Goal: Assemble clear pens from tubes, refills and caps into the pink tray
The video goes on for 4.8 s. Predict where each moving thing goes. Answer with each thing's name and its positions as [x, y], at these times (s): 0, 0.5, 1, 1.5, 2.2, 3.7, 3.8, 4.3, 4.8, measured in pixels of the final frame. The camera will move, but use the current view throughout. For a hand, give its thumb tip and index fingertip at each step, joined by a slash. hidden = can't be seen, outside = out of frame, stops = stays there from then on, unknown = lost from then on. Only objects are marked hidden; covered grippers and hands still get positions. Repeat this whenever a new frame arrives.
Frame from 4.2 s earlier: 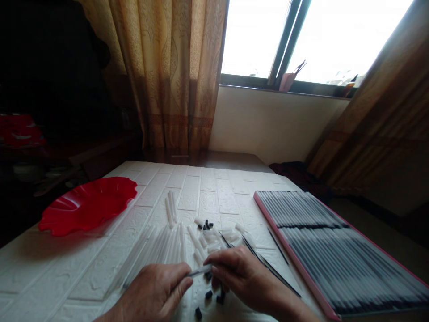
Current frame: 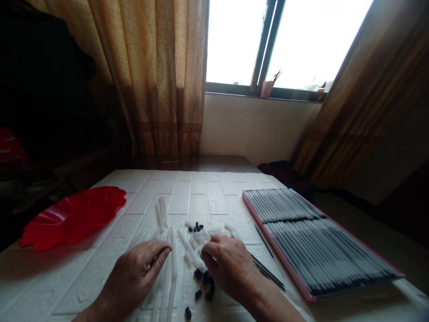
clear pen tube: hidden hidden hidden [180, 262] [180, 264] [179, 267] [173, 265] [180, 267] [182, 271]
black ink refill: hidden hidden hidden hidden [244, 245] [186, 263] hidden hidden hidden
left hand: [169, 252]/[171, 251] [170, 255]/[175, 258] [172, 262]/[185, 251] [178, 271]/[182, 261] [179, 274]/[183, 264] [177, 275]/[184, 268] [175, 272]/[181, 264] [179, 275]/[184, 267] [182, 277]/[186, 274]
right hand: [206, 253]/[207, 263] [202, 266]/[202, 269] [201, 266]/[196, 269] [228, 238]/[226, 244] [245, 244]/[241, 245] unknown

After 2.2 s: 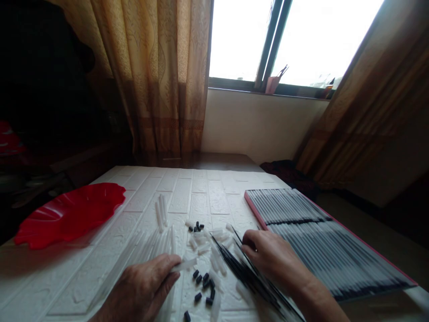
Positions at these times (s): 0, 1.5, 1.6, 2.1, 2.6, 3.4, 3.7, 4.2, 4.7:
black ink refill: [247, 246] [186, 266] hidden hidden hidden hidden hidden hidden hidden
small translucent pen tip: hidden hidden hidden hidden [211, 254] [207, 262] stops
left hand: [179, 277]/[183, 266] [176, 278]/[183, 271] [174, 276]/[181, 266] [178, 279]/[184, 270] [181, 281]/[186, 276] [180, 277]/[186, 276] [178, 276]/[189, 270] [177, 277]/[187, 276] [179, 279]/[187, 279]

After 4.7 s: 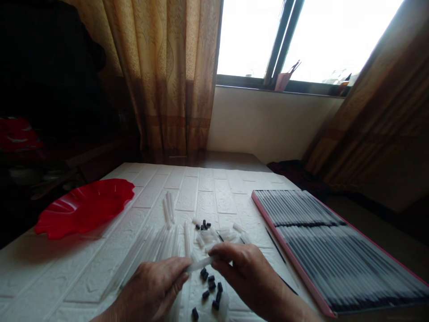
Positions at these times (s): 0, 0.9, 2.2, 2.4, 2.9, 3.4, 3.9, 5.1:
clear pen tube: [193, 267] [191, 269] [192, 271] [193, 271] [193, 271] [193, 267] [193, 276] [192, 268]
right hand: [212, 263]/[208, 266] [217, 277]/[217, 287] [213, 271]/[206, 274] [212, 271]/[205, 273] [209, 263]/[210, 275] [211, 270]/[207, 268] [207, 264]/[225, 285] [213, 268]/[211, 273]

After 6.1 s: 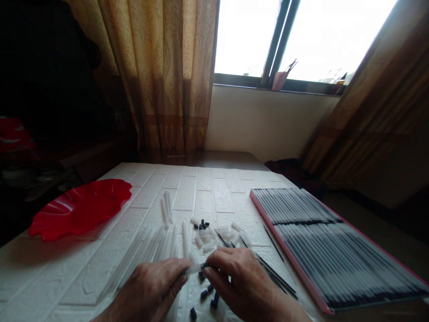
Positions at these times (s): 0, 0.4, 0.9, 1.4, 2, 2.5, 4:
clear pen tube: [191, 269] [192, 271] [192, 266] [193, 246] [180, 269] [167, 259] [190, 270]
black end cap: [204, 267] [205, 269] hidden hidden hidden [153, 301] hidden
left hand: [185, 278]/[197, 273] [185, 280]/[196, 276] [185, 275]/[193, 262] [172, 238]/[172, 235] [183, 255]/[187, 259] [178, 244]/[181, 244] [189, 279]/[202, 279]
right hand: [207, 269]/[220, 285] [208, 271]/[223, 283] [212, 258]/[227, 279] [220, 251]/[224, 276] [185, 318]/[189, 315] [211, 257]/[213, 272] [207, 261]/[201, 261]

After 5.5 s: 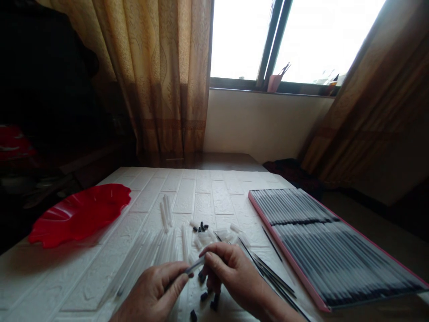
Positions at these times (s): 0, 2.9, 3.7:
clear pen tube: [188, 271] [307, 228] hidden
left hand: [190, 276]/[201, 281] [185, 275]/[191, 269] [162, 239]/[167, 239]
right hand: [198, 251]/[200, 268] [301, 226]/[292, 220] [191, 271]/[193, 277]

